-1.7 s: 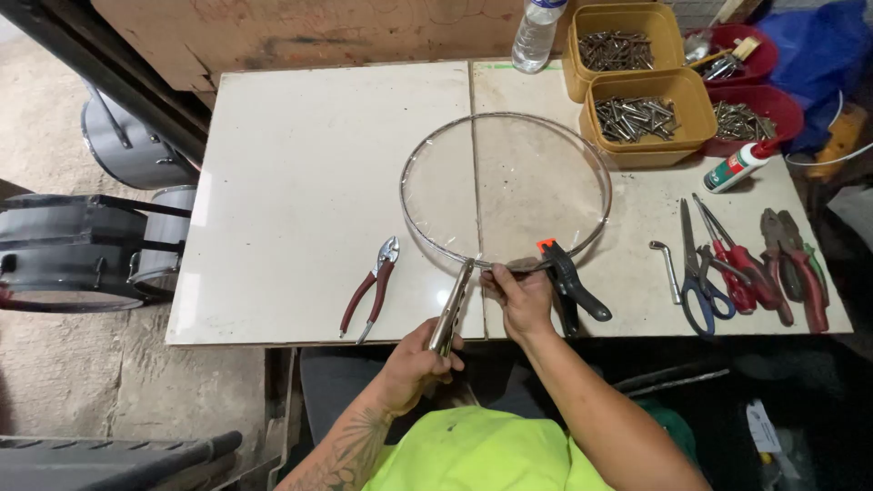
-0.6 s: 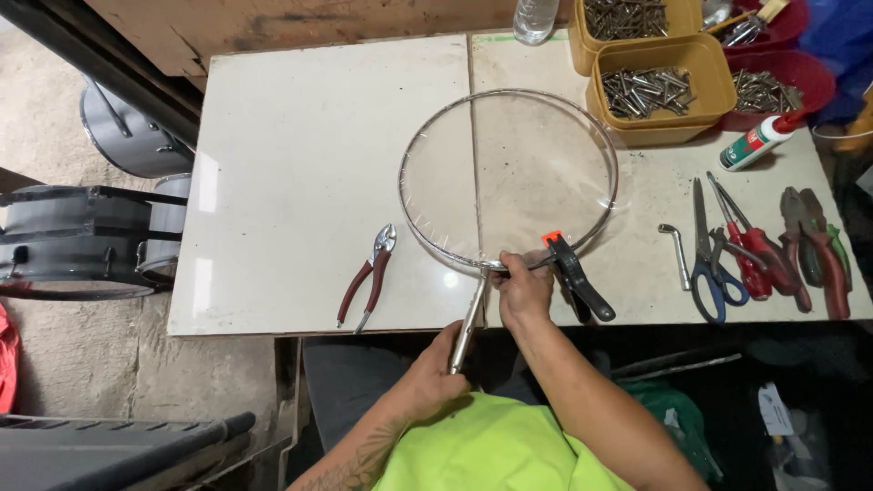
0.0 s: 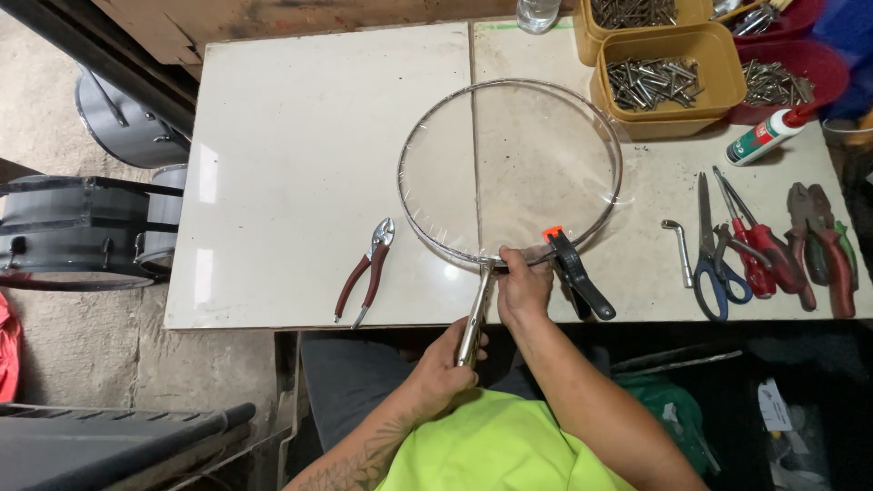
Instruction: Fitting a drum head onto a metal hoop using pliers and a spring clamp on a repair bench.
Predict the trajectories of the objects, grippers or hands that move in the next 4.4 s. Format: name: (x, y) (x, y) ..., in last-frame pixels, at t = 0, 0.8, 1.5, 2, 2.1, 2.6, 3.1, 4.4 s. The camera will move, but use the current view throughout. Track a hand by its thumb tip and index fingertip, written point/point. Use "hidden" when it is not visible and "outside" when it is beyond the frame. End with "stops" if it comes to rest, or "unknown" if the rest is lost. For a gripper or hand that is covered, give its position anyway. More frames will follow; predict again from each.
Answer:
metal hoop with clear drum head: (510, 173) (509, 173) (511, 168) (511, 167) (510, 168) (511, 169) (513, 166) (529, 176)
silver locking pliers: (475, 316) (479, 317) (476, 322) (480, 320) (481, 319) (486, 319) (482, 318) (485, 331)
black spring clamp with orange tips: (576, 273) (574, 272) (570, 272) (575, 274) (575, 275) (575, 275) (572, 278) (580, 295)
left hand: (472, 378)/(484, 323) (477, 372)/(487, 323) (474, 379)/(486, 330) (483, 375)/(491, 342) (486, 370)/(492, 343) (499, 364)/(495, 353) (495, 362)/(495, 363) (488, 385)/(494, 360)
right hand: (504, 248)/(527, 260) (503, 248)/(521, 257) (503, 254)/(516, 262) (504, 255)/(518, 264) (504, 254)/(517, 264) (500, 254)/(518, 254) (496, 252)/(515, 254) (512, 269)/(512, 279)

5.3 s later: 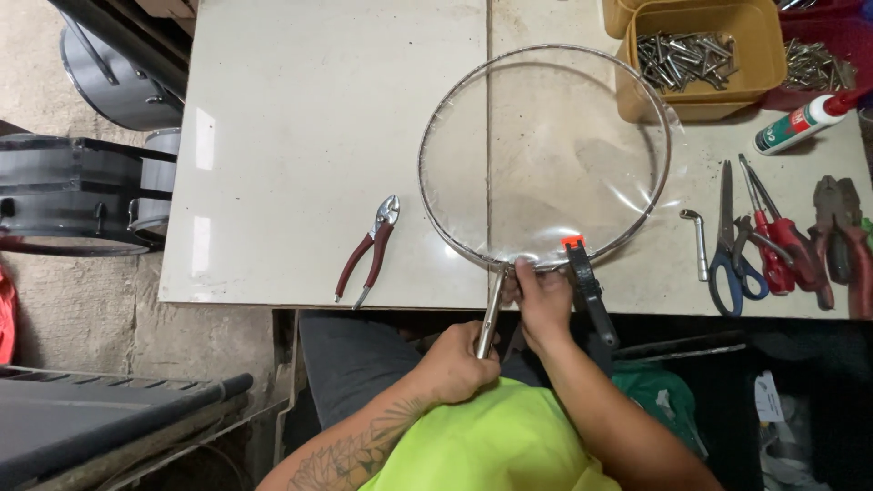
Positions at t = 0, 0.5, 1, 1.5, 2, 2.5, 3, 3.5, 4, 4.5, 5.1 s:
metal hoop with clear drum head: (544, 157) (545, 146) (543, 149) (555, 149) (548, 157) (538, 178) (540, 181) (552, 183) (541, 183) stops
silver locking pliers: (490, 314) (494, 302) (504, 309) (522, 311) (516, 316) (510, 319) (509, 324) (506, 314) (509, 320) (500, 325) (478, 323)
red-handled slip-joint pliers: (371, 247) (371, 247) (379, 242) (396, 247) (453, 283) (452, 291) (447, 295) (446, 291) (455, 296) (451, 302) (439, 309)
black spring clamp with orange tips: (588, 286) (594, 281) (604, 287) (630, 288) (622, 298) (605, 310) (604, 317) (604, 317) (602, 324) (592, 328) (562, 319)
left hand: (493, 360)/(493, 354) (505, 343)/(490, 349) (417, 272)/(385, 226) (407, 277)/(392, 282) (442, 314)/(468, 282) (442, 319)/(465, 290) (435, 320)/(449, 317) (435, 329)/(449, 324) (443, 325)/(466, 300) (441, 329)/(443, 336) (430, 341)/(425, 346)
right hand: (519, 260)/(516, 272) (469, 405)/(457, 407) (460, 372)/(475, 389) (473, 378)/(490, 397) (463, 386)/(486, 405) (455, 382)/(493, 400) (454, 383)/(494, 407) (450, 375)/(487, 394) (454, 389)/(501, 410) (446, 393)/(495, 411) (432, 378)/(461, 401)

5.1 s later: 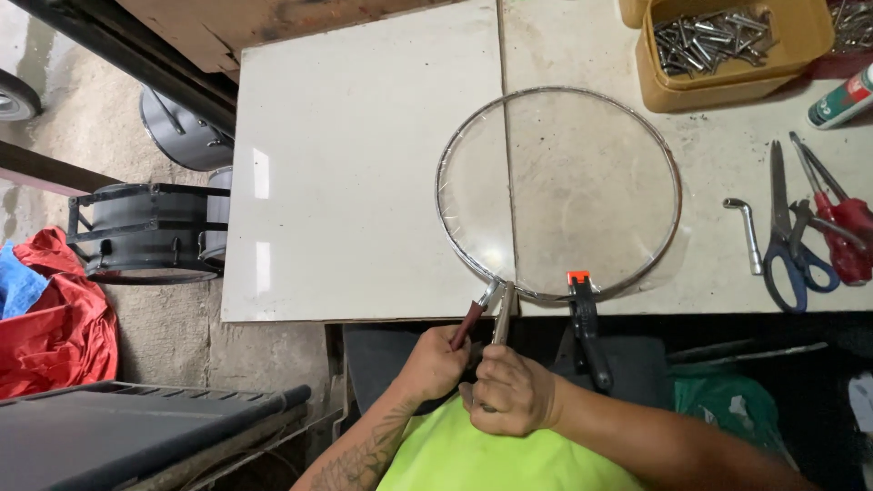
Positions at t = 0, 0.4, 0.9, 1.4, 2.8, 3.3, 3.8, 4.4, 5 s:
metal hoop with clear drum head: (558, 192) (563, 192) (562, 195) (562, 196) (546, 202) (546, 201) (553, 190) (510, 177) (506, 166)
silver locking pliers: (501, 330) (506, 330) (509, 334) (510, 334) (516, 351) (516, 351) (509, 328) (467, 306) (428, 299)
red-handled slip-joint pliers: (471, 318) (465, 315) (460, 309) (448, 300) (476, 322) (476, 325) (432, 296) (385, 254) (385, 254)
black spring clamp with orange tips: (587, 323) (590, 323) (594, 326) (594, 327) (604, 337) (602, 337) (597, 320) (554, 294) (527, 285)
left hand: (463, 349)/(457, 355) (453, 352)/(459, 354) (452, 338)/(442, 343) (446, 324)/(435, 335) (470, 350)/(486, 320) (465, 351)/(471, 351) (423, 331)/(421, 325) (460, 323)/(466, 347) (425, 298)/(425, 323)
right hand: (458, 386)/(488, 408) (461, 384)/(490, 405) (466, 389)/(493, 411) (468, 388)/(499, 410) (465, 424)/(519, 439) (464, 426)/(521, 440) (457, 390)/(493, 400) (437, 396)/(415, 396) (519, 382)/(525, 357)

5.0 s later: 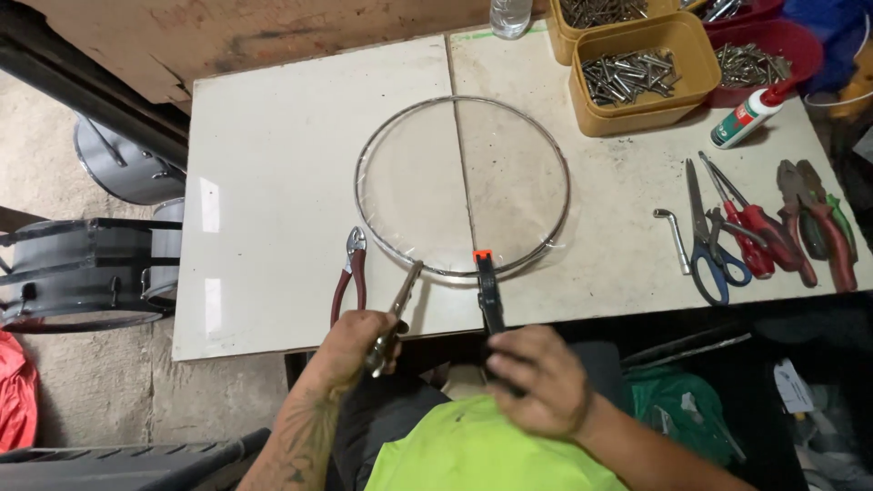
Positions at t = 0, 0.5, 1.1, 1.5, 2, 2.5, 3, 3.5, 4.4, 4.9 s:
metal hoop with clear drum head: (462, 185) (472, 158) (470, 160) (469, 160) (469, 167) (471, 171) (476, 170) (482, 166) (493, 162) (495, 160)
silver locking pliers: (396, 316) (390, 286) (395, 285) (417, 295) (404, 260) (395, 271) stops
black spring clamp with orange tips: (490, 296) (484, 270) (493, 268) (500, 266) (475, 276) (468, 281) (467, 278) (468, 280) (482, 285) (495, 283)
left hand: (392, 317)/(394, 341) (383, 287)/(400, 300) (401, 290)/(408, 303) (438, 327)/(397, 302) (412, 280)/(397, 254) (481, 298)/(471, 292) (480, 293)/(479, 299) (489, 308)/(481, 308) (503, 323)/(491, 320) (514, 320)/(503, 319)
right hand: (489, 388)/(493, 362) (518, 336)/(510, 329) (516, 247)/(507, 246) (527, 235)/(530, 222) (518, 247)/(528, 222) (501, 251)/(518, 242) (498, 244)/(516, 243) (499, 241)/(517, 242) (496, 239)/(514, 240) (499, 230)/(512, 235)

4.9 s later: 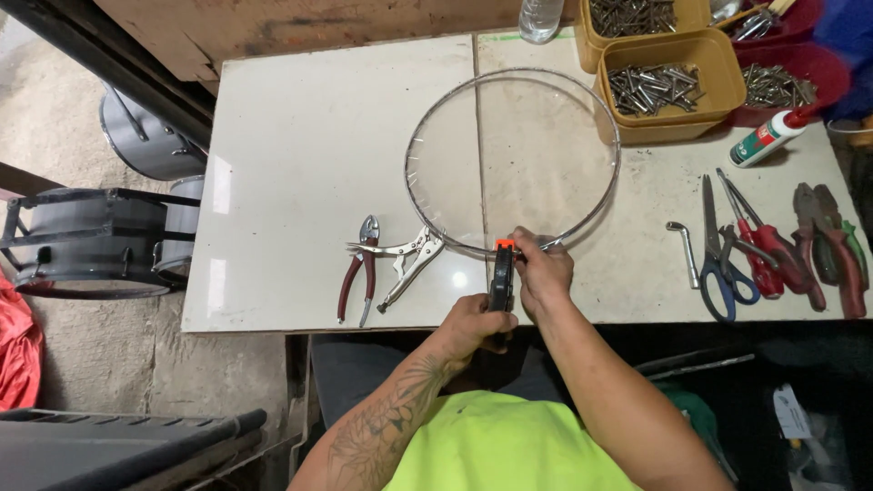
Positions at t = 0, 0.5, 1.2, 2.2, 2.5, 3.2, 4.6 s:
metal hoop with clear drum head: (513, 161) (511, 164) (507, 164) (496, 165) (496, 165) (494, 156) (511, 157)
black spring clamp with orange tips: (502, 282) (515, 283) (535, 278) (577, 264) (577, 264) (583, 256) (595, 252)
left hand: (518, 319)/(507, 318) (537, 307)/(529, 311) (559, 283)/(532, 306) (401, 297)/(385, 271) (406, 301)/(395, 242) (434, 253)/(431, 230) (500, 235)/(497, 234)
right hand: (511, 231)/(523, 237) (521, 224)/(519, 238) (539, 232)/(530, 245) (628, 281)/(627, 293) (493, 272)/(489, 268) (500, 244)/(493, 235) (505, 230)/(505, 226)

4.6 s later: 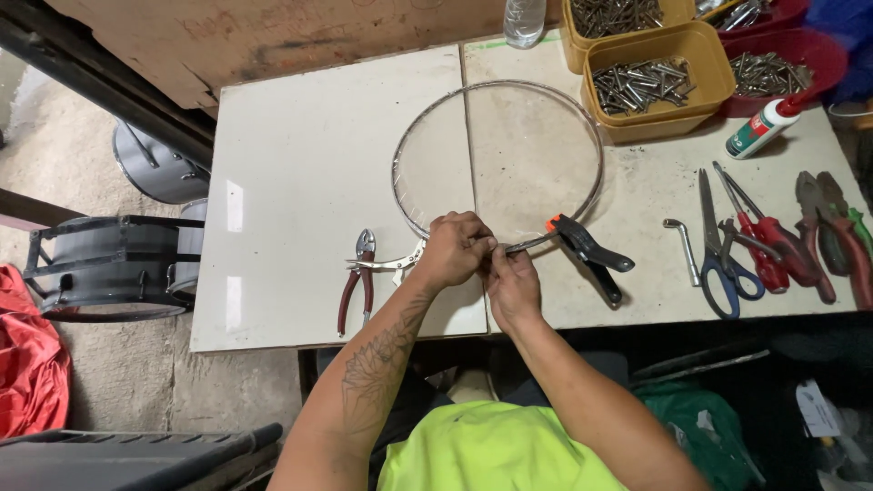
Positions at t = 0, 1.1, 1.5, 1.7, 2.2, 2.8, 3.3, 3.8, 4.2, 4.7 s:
black spring clamp with orange tips: (588, 255) (592, 254) (590, 259) (588, 258) (592, 258) (597, 256) (587, 272) stops
left hand: (494, 243)/(491, 242) (495, 249)/(491, 246) (495, 246)/(493, 245) (498, 246)/(494, 243) (492, 244)/(494, 238) (404, 332)/(393, 263) (469, 267)/(471, 270) (475, 251)/(475, 262) (473, 255)/(472, 270) (412, 339)/(384, 260)
right hand: (496, 237)/(496, 233) (503, 250)/(504, 244) (481, 259)/(492, 238) (482, 269)/(492, 243) (480, 253)/(487, 244) (484, 249)/(491, 254) (479, 251)/(487, 252) (475, 255)/(478, 254) (485, 255)/(490, 262) (482, 256)/(487, 263)

